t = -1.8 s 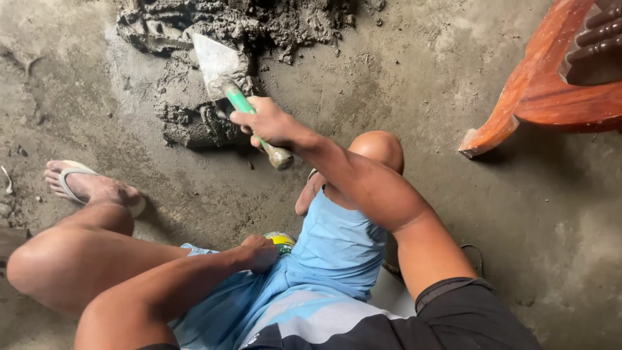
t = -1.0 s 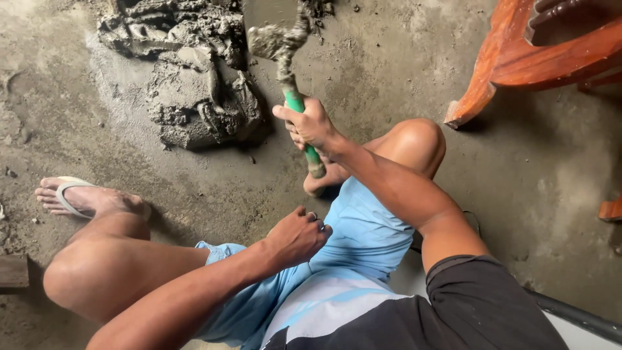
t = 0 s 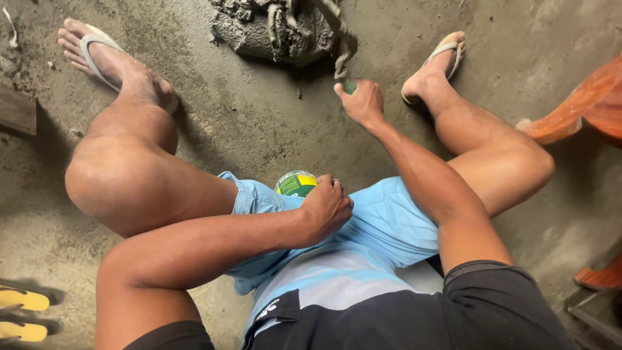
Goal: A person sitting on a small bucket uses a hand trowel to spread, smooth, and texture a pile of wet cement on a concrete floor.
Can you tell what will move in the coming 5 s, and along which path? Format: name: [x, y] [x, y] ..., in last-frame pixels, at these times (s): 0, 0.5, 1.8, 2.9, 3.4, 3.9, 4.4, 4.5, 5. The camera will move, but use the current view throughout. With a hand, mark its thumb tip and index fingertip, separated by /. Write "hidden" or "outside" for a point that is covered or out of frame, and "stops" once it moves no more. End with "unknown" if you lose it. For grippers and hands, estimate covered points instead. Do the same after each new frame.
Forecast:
green-handled trowel: [343, 56] [318, 78] [312, 58] [345, 51] [334, 44] outside [356, 32] [362, 16] [339, 3]
left hand: [336, 210]/[338, 203] [338, 208]/[336, 199] [333, 217]/[330, 207] [334, 227]/[331, 217] stops
right hand: [341, 83]/[353, 98] [329, 109]/[336, 110] [325, 96]/[329, 99] [349, 92]/[352, 101] [349, 80]/[356, 77] [339, 17]/[348, 36] [380, 73]/[386, 73] [383, 64]/[389, 67] [369, 51]/[376, 48]

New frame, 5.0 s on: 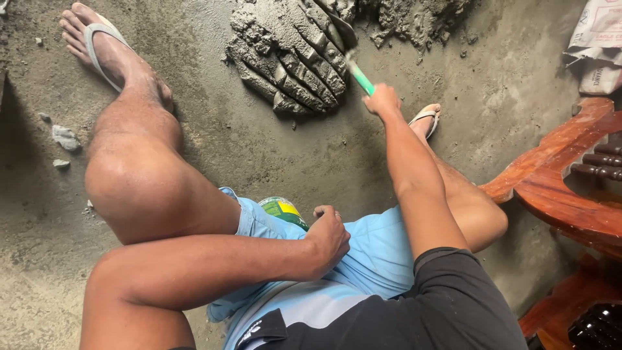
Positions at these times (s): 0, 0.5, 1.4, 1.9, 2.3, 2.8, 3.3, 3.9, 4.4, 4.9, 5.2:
green-handled trowel: [349, 54] [364, 41] [311, 24] [322, 63] [282, 71] [278, 90] [293, 94] [304, 70] [320, 38] [376, 51] [336, 56]
right hand: [368, 100]/[373, 99] [359, 87]/[367, 102] [325, 89]/[340, 93] [340, 120]/[353, 117] [294, 124]/[306, 126] [302, 138]/[314, 139] [320, 142]/[329, 139] [329, 121]/[337, 119] [341, 93]/[349, 91] [358, 110]/[368, 123] [312, 82]/[316, 96]

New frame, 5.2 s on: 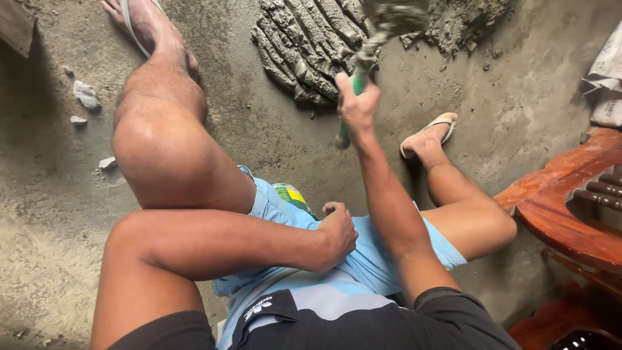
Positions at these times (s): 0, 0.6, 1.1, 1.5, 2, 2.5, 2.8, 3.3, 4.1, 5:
green-handled trowel: [367, 54] [266, 84] [269, 109] [258, 83] [302, 63] [287, 71] [248, 37] [305, 32] [309, 105] [280, 100]
left hand: [335, 243]/[333, 236] [333, 244]/[325, 236] [335, 251]/[328, 242] [326, 252]/[325, 246] [329, 247]/[321, 247] [330, 257]/[320, 248] [323, 256]/[319, 257] [321, 246]/[318, 250] [326, 252]/[320, 245] [329, 249]/[323, 242]
right hand: [340, 77]/[341, 91] [255, 108]/[264, 104] [257, 137]/[268, 145] [242, 99]/[246, 106] [289, 71]/[293, 91] [268, 92]/[277, 106] [228, 62]/[235, 67] [288, 35]/[294, 49] [318, 112]/[311, 139] [279, 110]/[280, 129]

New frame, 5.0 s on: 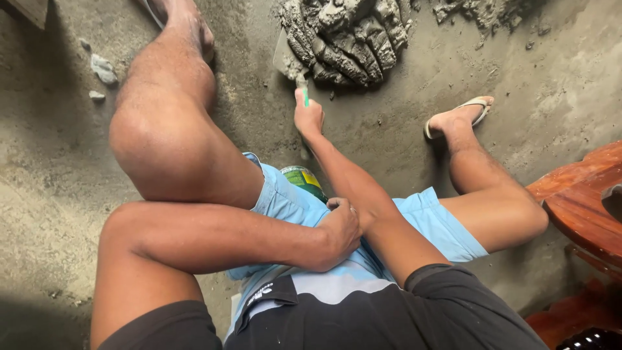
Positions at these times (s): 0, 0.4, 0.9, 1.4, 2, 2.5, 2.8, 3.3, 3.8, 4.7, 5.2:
green-handled trowel: [300, 80] [300, 67] [356, 44] [485, 47] [443, 69] [392, 85] [382, 109] [406, 83] [384, 110] [397, 97] [416, 58]
left hand: [346, 239]/[339, 232] [341, 250]/[336, 240] [339, 241]/[336, 232] [339, 242]/[337, 234] [422, 109]/[409, 118] [381, 112]/[364, 104] [372, 120]/[355, 121] [395, 88]/[377, 112] [378, 116]/[362, 129] [397, 108]/[380, 113] [402, 69]/[399, 93]
right hand: [298, 91]/[299, 111] [293, 86]/[297, 104] [362, 74]/[350, 98] [429, 81]/[427, 91] [422, 104]/[415, 114] outside outside outside outside [608, 168]/[617, 165] [600, 169]/[611, 165]

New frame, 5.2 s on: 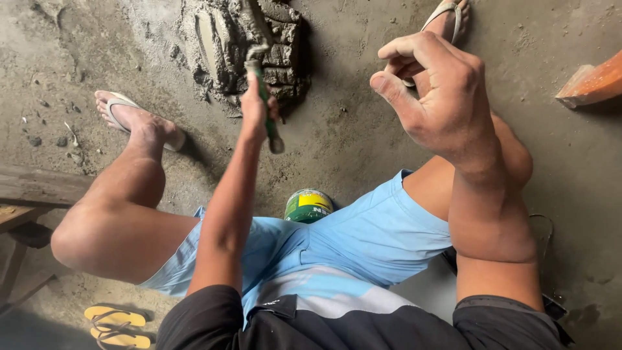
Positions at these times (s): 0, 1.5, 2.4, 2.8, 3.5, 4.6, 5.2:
green-handled trowel: [256, 58] [273, 137] [288, 99] [231, 65] [269, 80] [313, 83] [293, 57]
left hand: [254, 75]/[269, 94] [263, 147]/[251, 150] [287, 119]/[281, 128] [231, 72]/[245, 95] [264, 90]/[264, 117] [321, 97]/[319, 106] [302, 72]/[305, 86]
right hand: [376, 72]/[386, 58] [352, 71]/[358, 56] [370, 62]/[378, 49] [366, 72]/[373, 59] [370, 75]/[375, 63] [383, 64]/[391, 59] [375, 70]/[381, 65]

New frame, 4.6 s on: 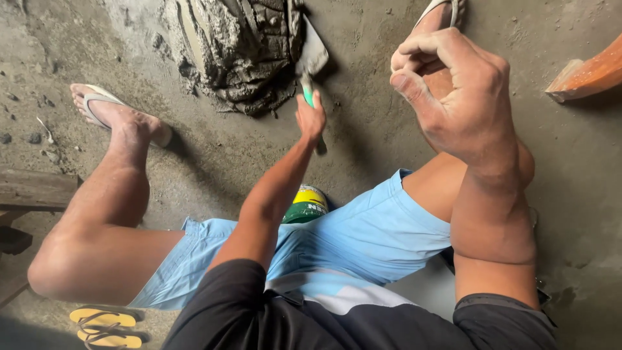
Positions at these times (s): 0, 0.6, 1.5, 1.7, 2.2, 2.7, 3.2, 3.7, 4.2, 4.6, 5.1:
green-handled trowel: [306, 78] [288, 51] [259, 107] [240, 97] [279, 126] [278, 83] [315, 83] [256, 62] [211, 118] [227, 114] [245, 147]
left hand: [315, 92]/[313, 102] [298, 67]/[301, 82] [250, 119]/[247, 137] [235, 106]/[231, 130] [276, 140]/[265, 148] [281, 93]/[271, 105] [314, 104]/[303, 108] [254, 75]/[259, 101] [205, 122]/[187, 143] [223, 121]/[210, 139] [241, 156]/[226, 162]
right hand: [396, 64]/[405, 59] [388, 71]/[393, 66] [371, 78]/[379, 65] [374, 80]/[380, 71] [367, 74]/[373, 65] [386, 60]/[397, 60] [395, 67]/[406, 57] [405, 62]/[410, 51] [373, 65]/[376, 63] [363, 63]/[367, 87] [369, 63]/[362, 75]

